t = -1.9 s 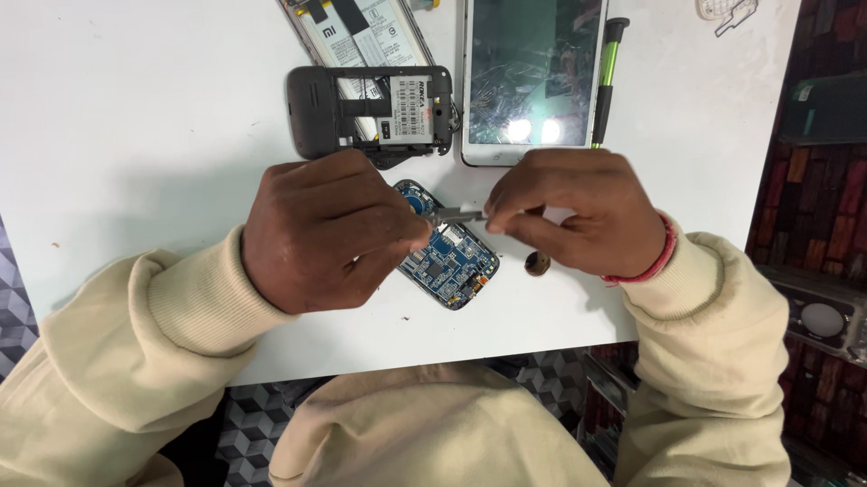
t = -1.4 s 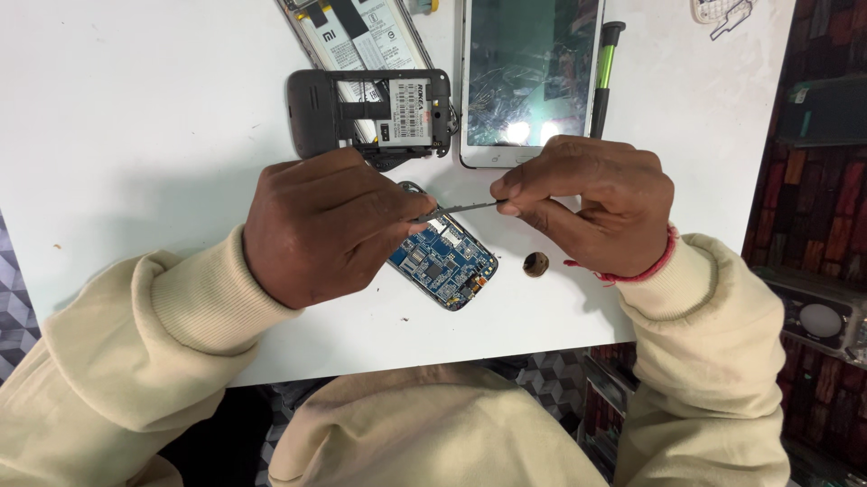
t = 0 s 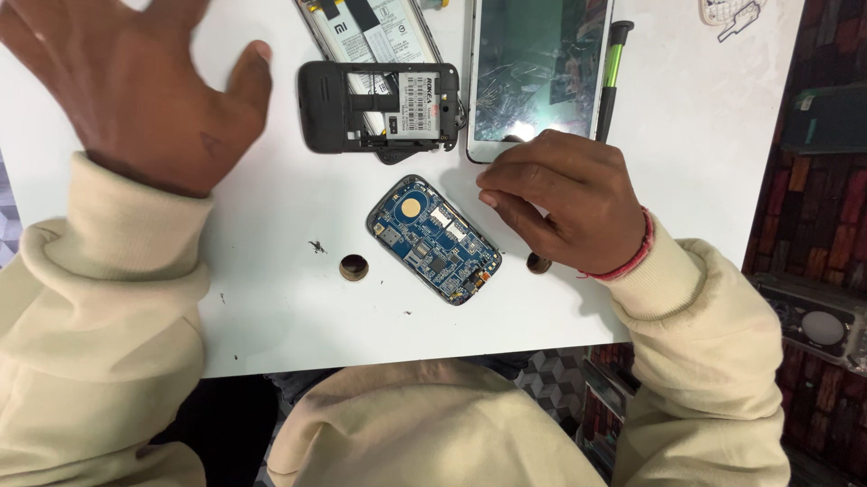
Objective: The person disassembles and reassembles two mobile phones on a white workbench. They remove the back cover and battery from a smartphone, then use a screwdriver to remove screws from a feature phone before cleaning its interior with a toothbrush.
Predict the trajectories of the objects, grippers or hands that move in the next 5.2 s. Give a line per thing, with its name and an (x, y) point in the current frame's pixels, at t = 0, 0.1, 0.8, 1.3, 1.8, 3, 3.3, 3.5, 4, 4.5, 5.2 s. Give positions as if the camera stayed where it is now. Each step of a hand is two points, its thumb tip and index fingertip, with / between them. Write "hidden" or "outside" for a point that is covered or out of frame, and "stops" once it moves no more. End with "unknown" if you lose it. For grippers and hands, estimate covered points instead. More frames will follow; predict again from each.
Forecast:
black phone back housing with white label: (379, 107) (379, 107) (411, 137) (418, 138) (299, 45) (417, 240) (416, 238) (419, 241) (416, 238) (421, 240) (426, 237)
left hand: (222, 89)/(202, 44) (235, 86)/(200, 12) (385, 195)/(379, 96) (393, 205)/(358, 107) (303, 116)/(254, 44) (367, 260)/(406, 191) (361, 252)/(403, 190) (377, 261)/(412, 183) (383, 274)/(412, 190) (395, 275)/(413, 190) (395, 274)/(422, 201)
right hand: (484, 196)/(488, 183) (482, 197)/(487, 184) (447, 255)/(451, 212) (454, 221)/(463, 185) (456, 222)/(447, 200) (439, 302)/(465, 240) (446, 319)/(454, 246) (457, 306)/(454, 256) (474, 283)/(457, 259) (498, 263)/(479, 250) (495, 279)/(482, 266)

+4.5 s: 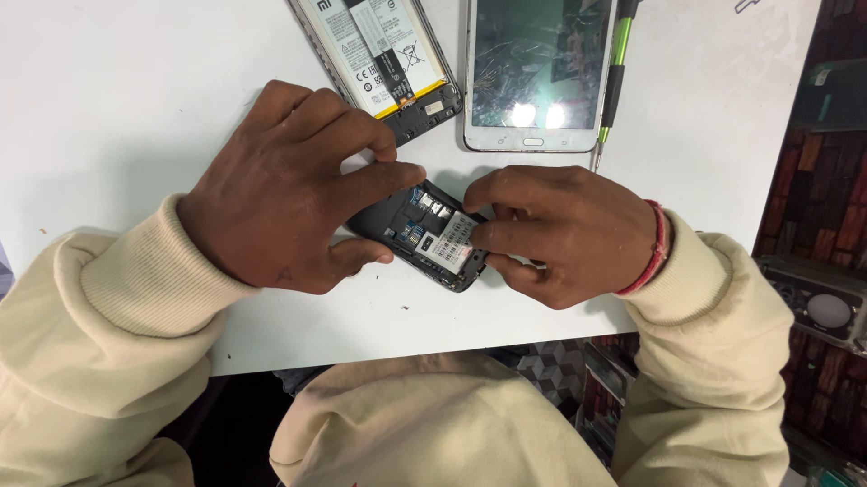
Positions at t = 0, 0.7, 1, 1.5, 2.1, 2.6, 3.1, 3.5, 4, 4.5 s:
feature phone body with blue circuit board: (421, 233) (424, 231) (429, 237) (423, 236) (433, 179) (449, 205) (425, 164) (453, 171) (448, 195) (448, 203)
black phone back housing with white label: (419, 231) (424, 228) (429, 237) (423, 236) (434, 186) (449, 209) (425, 164) (453, 166) (448, 190) (448, 199)
left hand: (391, 267)/(409, 176) (391, 265)/(419, 188) (385, 263)/(434, 202) (395, 276)/(431, 192) (390, 210)/(399, 142) (374, 195)/(392, 173) (354, 132)/(372, 119) (415, 237)/(416, 177) (432, 231)/(407, 189) (422, 231)/(428, 205)
right hand: (500, 253)/(480, 240) (497, 269)/(483, 256) (490, 286)/(498, 273) (465, 250)/(472, 223) (476, 209)/(487, 168) (461, 252)/(456, 197) (460, 217)/(460, 159) (495, 196)/(489, 152) (486, 224)/(485, 162) (496, 193)/(508, 202)

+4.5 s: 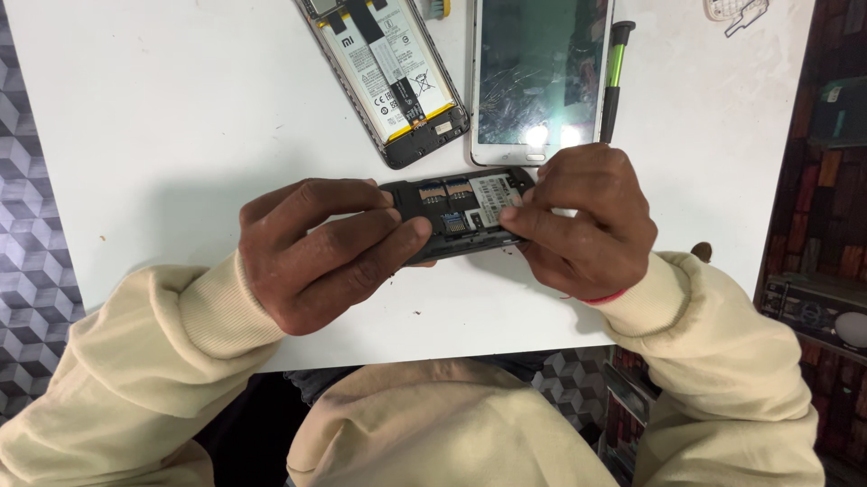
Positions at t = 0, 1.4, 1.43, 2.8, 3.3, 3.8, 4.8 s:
feature phone body with blue circuit board: (454, 216) (436, 229) (436, 229) (455, 220) (457, 213) (448, 216) (466, 201)
black phone back housing with white label: (454, 214) (436, 229) (436, 229) (455, 225) (457, 218) (447, 236) (455, 160)
left hand: (430, 242)/(434, 219) (414, 271)/(434, 264) (413, 273)/(436, 267) (392, 211)/(418, 202) (433, 242)/(420, 196) (417, 240)/(406, 217) (411, 242)/(413, 133)
right hand: (500, 208)/(509, 215) (464, 253)/(481, 257) (464, 253)/(481, 258) (467, 234)/(482, 195) (476, 228)/(490, 197) (464, 250)/(471, 206) (451, 234)/(484, 160)

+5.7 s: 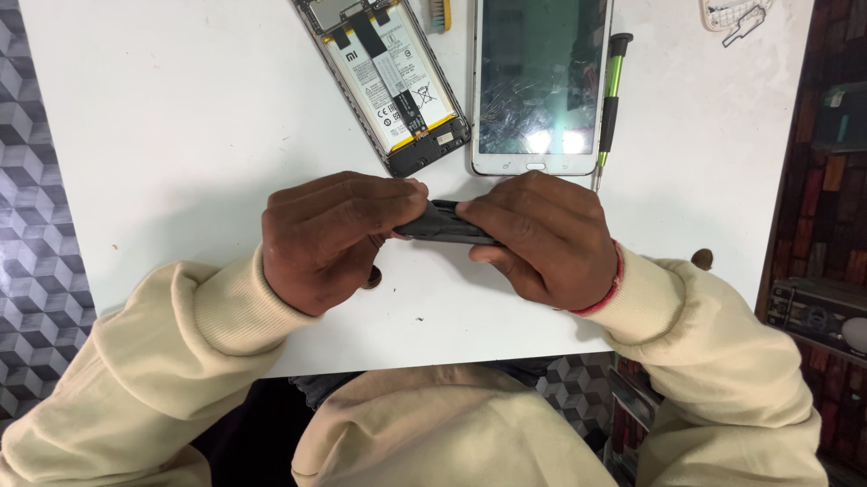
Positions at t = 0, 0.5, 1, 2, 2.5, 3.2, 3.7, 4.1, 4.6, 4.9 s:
feature phone body with blue circuit board: (454, 225) (452, 227) (457, 253) (450, 256) (449, 264) (463, 228) (470, 244) (467, 253) stops
black phone back housing with white label: (447, 225) (452, 224) (457, 253) (450, 256) (449, 267) (462, 213) (472, 226) (469, 225) stops
left hand: (371, 218)/(415, 196) (388, 225)/(437, 212) (419, 230)/(439, 212) (432, 235)/(427, 225) (446, 259)/(437, 247) (445, 274)/(428, 206) (457, 301)/(447, 214) (451, 264)/(440, 228) (450, 256)/(431, 221) (449, 253)/(433, 220)
right hand: (460, 259)/(466, 208) (461, 250)/(470, 210) (461, 270)/(445, 214) (460, 284)/(443, 235) (469, 281)/(446, 255) (489, 237)/(493, 184) (480, 253)/(481, 200) (483, 246)/(483, 205) (474, 243)/(469, 202) (472, 248)/(468, 202)

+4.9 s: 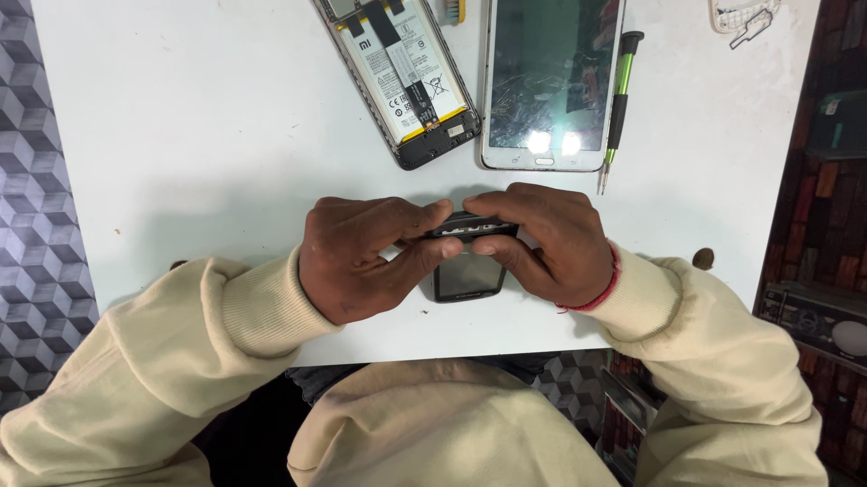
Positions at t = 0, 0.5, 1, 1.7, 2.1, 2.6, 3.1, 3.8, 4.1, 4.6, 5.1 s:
feature phone body with blue circuit board: (469, 257) (462, 252) (461, 249) (453, 243) (460, 253) (435, 265) (438, 275) (439, 260) stops
black phone back housing with white label: (470, 219) (469, 206) (467, 198) (460, 191) (469, 209) hidden hidden hidden hidden hidden hidden
green and black screwdriver: (619, 110) (619, 110) (619, 110) (619, 110) (619, 110) (619, 110) (617, 112) (627, 102) (617, 117) (607, 113) (581, 150)
left hand: (454, 252)/(438, 219) (449, 239)/(441, 196) (450, 243)/(454, 180) (443, 232)/(439, 177) (450, 245)/(449, 193) (429, 232)/(448, 188) (449, 258)/(457, 200) (399, 285)/(494, 251) (441, 320)/(491, 245) (445, 316)/(478, 247) (440, 319)/(477, 233)
right hand: (475, 248)/(473, 202) (479, 238)/(477, 191) (480, 229)/(478, 187) (466, 243)/(482, 206) (478, 249)/(503, 235) (563, 145)/(556, 150) (620, 97)/(628, 74) (646, 103)/(650, 25) (629, 102)/(641, 31) (611, 116)/(595, 66) (579, 167)/(608, 101)

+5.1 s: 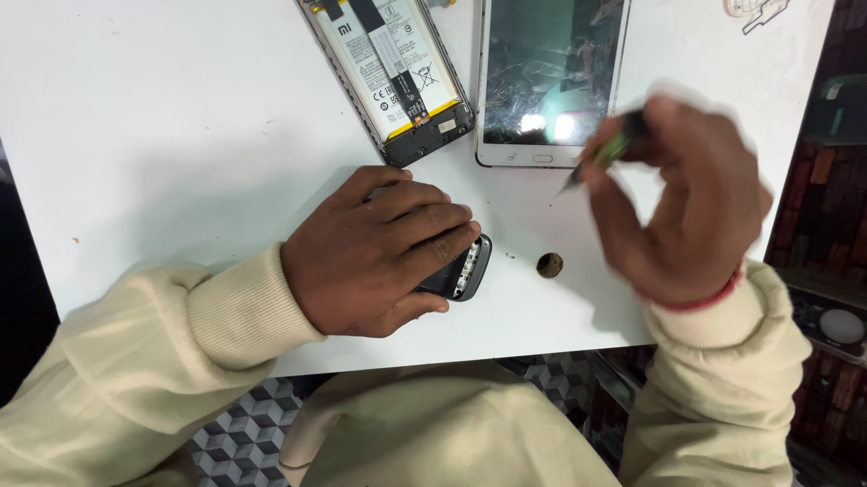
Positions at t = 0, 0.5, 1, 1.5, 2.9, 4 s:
green and black screwdriver: (606, 152) (522, 238) (518, 242) (517, 257) (509, 276) (494, 276)
right hand: (589, 162)/(631, 92) (521, 256)/(548, 216) (508, 260)/(539, 229) (506, 271)/(539, 248) (502, 288)/(510, 287) (495, 297)/(504, 272)

